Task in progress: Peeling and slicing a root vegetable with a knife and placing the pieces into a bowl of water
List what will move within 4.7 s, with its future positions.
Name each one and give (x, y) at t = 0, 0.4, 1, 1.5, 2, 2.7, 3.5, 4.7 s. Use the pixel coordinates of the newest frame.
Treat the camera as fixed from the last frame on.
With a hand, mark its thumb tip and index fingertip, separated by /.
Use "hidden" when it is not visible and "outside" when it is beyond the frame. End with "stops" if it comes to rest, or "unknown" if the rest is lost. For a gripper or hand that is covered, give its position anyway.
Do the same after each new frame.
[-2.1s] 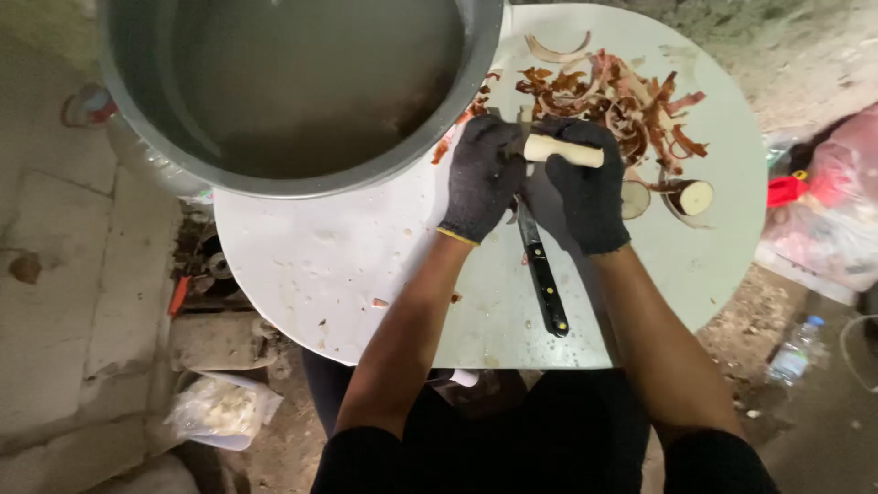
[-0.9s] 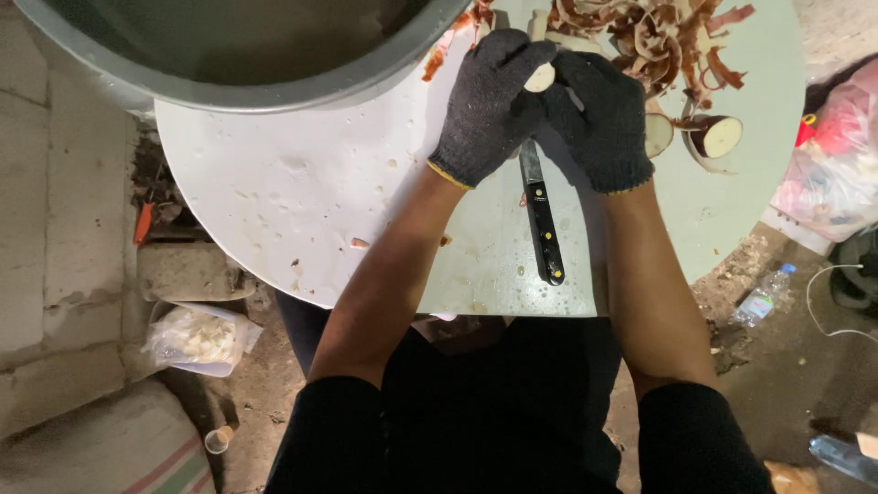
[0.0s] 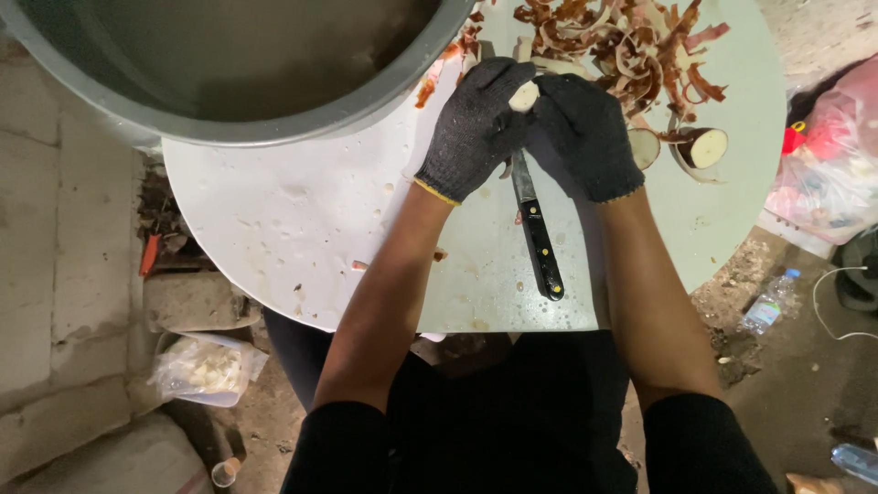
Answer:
left hand: (529, 112)/(532, 69) (524, 115)/(530, 69) (518, 115)/(527, 64) (512, 108)/(525, 68) (506, 114)/(523, 67) (507, 108)/(521, 69) (500, 99)/(506, 57) (513, 94)/(508, 52)
right hand: (537, 98)/(516, 99) (538, 98)/(529, 80) (537, 94)/(527, 107) (534, 100)/(523, 96) (531, 107)/(519, 99) (530, 112)/(505, 88) (537, 109)/(528, 116) (532, 116)/(526, 95)

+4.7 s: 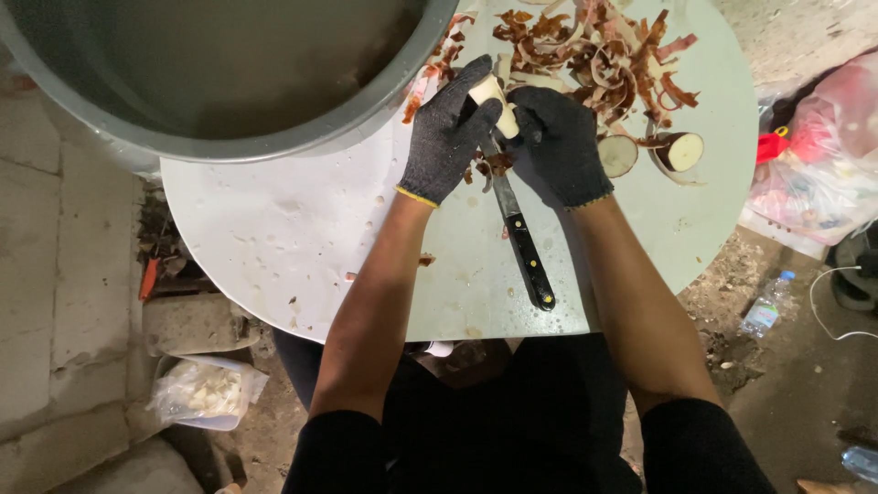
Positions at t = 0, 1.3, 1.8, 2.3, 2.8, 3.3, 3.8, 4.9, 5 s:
left hand: (494, 105)/(487, 66) (493, 105)/(485, 68) (471, 93)/(473, 57) (492, 102)/(493, 66) (514, 125)/(517, 93) (513, 129)/(514, 97) (513, 127)/(515, 93) (505, 140)/(492, 120) (502, 138)/(489, 118)
right hand: (514, 126)/(506, 105) (498, 128)/(508, 142) (517, 122)/(529, 134) (512, 116)/(507, 99) (523, 106)/(519, 91) (523, 104)/(518, 98) (523, 99)/(509, 96) (569, 74)/(572, 65) (580, 71)/(582, 61)

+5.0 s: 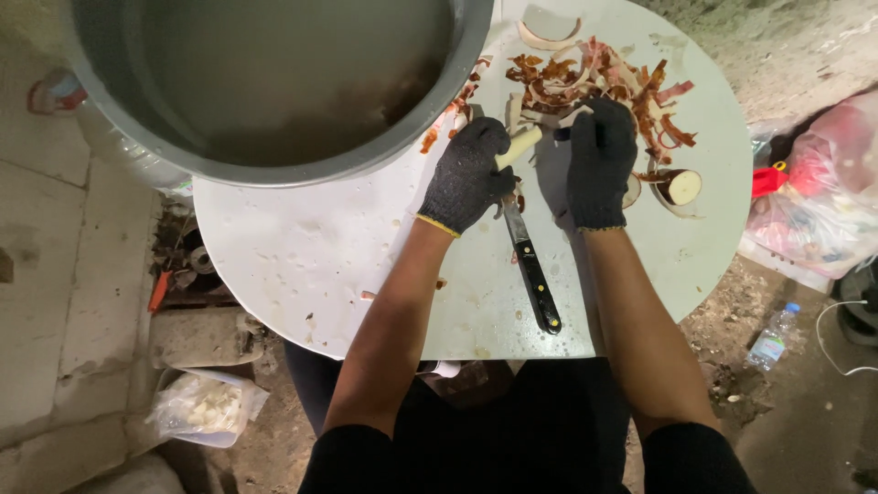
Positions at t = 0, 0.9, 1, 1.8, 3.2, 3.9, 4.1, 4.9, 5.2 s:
peeled cassava root piece: (517, 148) (512, 145) (506, 146) (380, 51) (303, 5) (326, 36) (309, 6) outside outside
left hand: (514, 170)/(502, 152) (521, 153)/(518, 123) (522, 150)/(517, 128) (384, 62)/outside (321, 22)/outside (351, 60)/(332, 21) (343, 32)/(321, 10) (320, 27)/outside (327, 22)/outside
right hand: (587, 112)/(589, 103) (522, 145)/(525, 137) (504, 150)/(525, 143) (394, 74)/(338, 17) outside outside/(310, 5) outside (306, 11)/outside outside

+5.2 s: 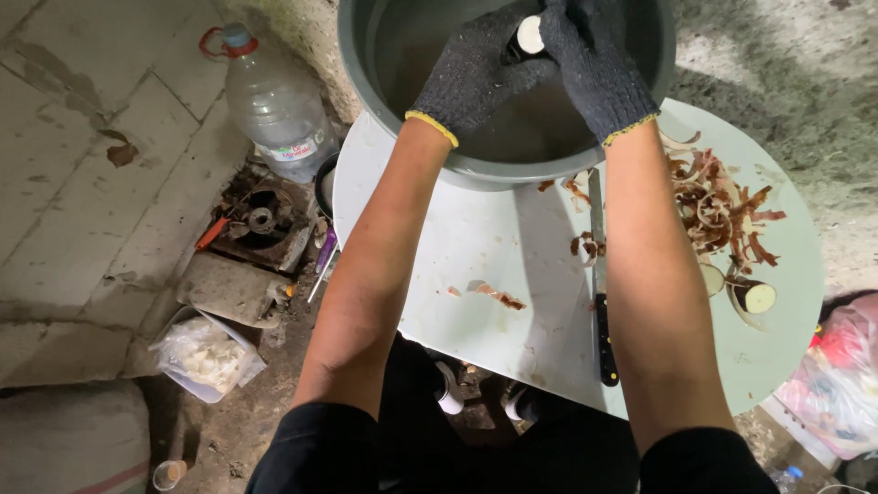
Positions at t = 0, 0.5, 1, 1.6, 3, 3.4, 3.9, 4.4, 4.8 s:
peeled cassava root piece: (530, 36) (542, 26) (520, 71) (662, 86) (621, 235) (615, 220) (619, 216) (634, 206) (617, 206)
long black-handled knife: (599, 280) (599, 280) (599, 280) (599, 280) (647, 216) (645, 217) (662, 210) (656, 196) (710, 211)
left hand: (550, 63)/(547, 11) (532, 53)/(525, 15) (522, 79)/(526, 40) (676, 109)/(657, 56) (621, 254)/(617, 224) (620, 245)/(609, 214) (621, 232)/(609, 207) (666, 206)/(642, 202) (630, 217)/(620, 175)
right hand: (554, 9)/outside (569, 5)/outside (544, 29)/(535, 24) (684, 100)/(681, 84) (659, 236)/(663, 231) (630, 249)/(659, 238) (665, 223)/(658, 235) (645, 220)/(654, 234) (691, 214)/(700, 229)

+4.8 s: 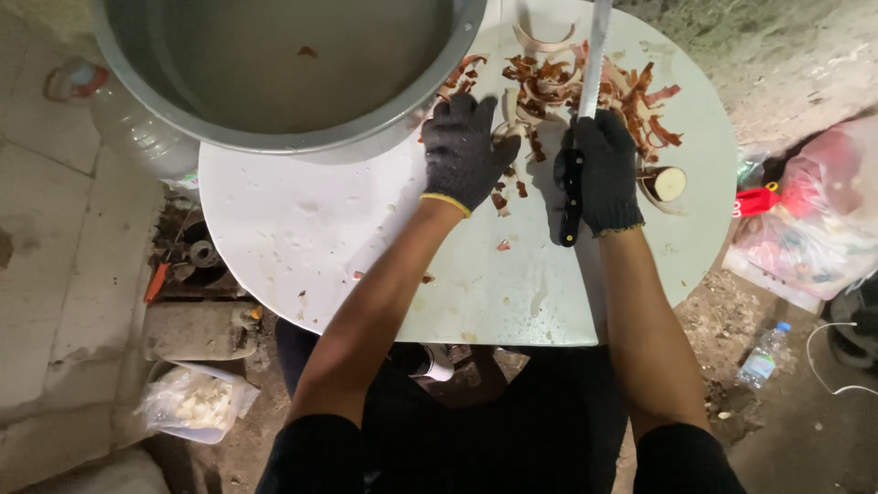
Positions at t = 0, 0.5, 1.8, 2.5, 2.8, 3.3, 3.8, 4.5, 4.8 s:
peeled cassava root piece: (497, 135) (478, 142) (383, 188) (432, 192) (436, 183) (460, 169) (500, 153) (502, 160) (496, 141)
long black-handled knife: (587, 110) (554, 160) (480, 306) (536, 231) (521, 258) (542, 164) (528, 149) (514, 126) (510, 135)
left hand: (520, 141)/(494, 100) (490, 160)/(467, 149) (394, 202)/(380, 185) (440, 209)/(432, 193) (449, 198)/(436, 183) (470, 183)/(457, 168) (499, 182)/(480, 147) (514, 165)/(484, 123) (507, 161)/(487, 139)
right hand: (573, 119)/(586, 132) (565, 159)/(572, 170) (505, 257)/(517, 256) (556, 201)/(568, 205) (531, 208)/(540, 218) (554, 149)/(564, 157) (538, 148)/(546, 142) (531, 147)/(542, 136) (532, 160)/(540, 156)

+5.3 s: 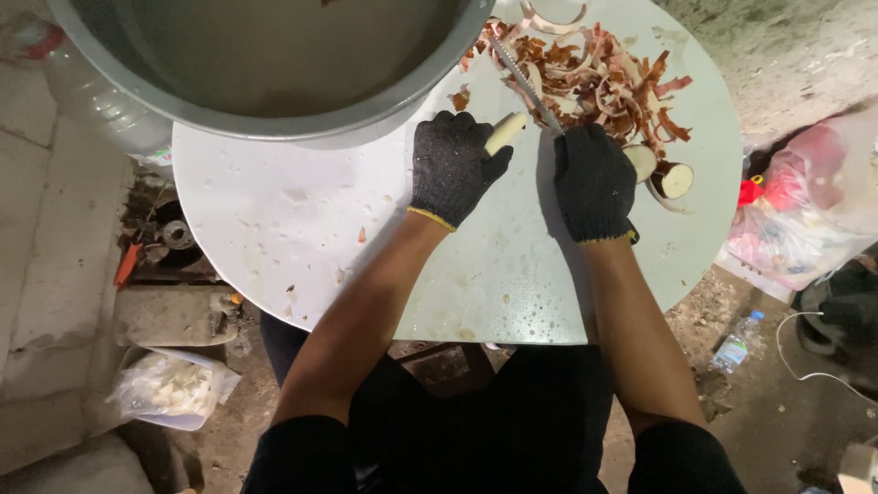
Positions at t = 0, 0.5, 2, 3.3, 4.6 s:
long black-handled knife: (551, 123) (533, 126) (532, 134) (525, 146) (544, 129)
left hand: (510, 151)/(491, 136) (520, 166)/(495, 132) (510, 161)/(497, 129) stops
right hand: (563, 136)/(571, 142) (548, 146)/(549, 137) (556, 157)/(554, 156) (535, 165)/(541, 153) (559, 154)/(562, 144)

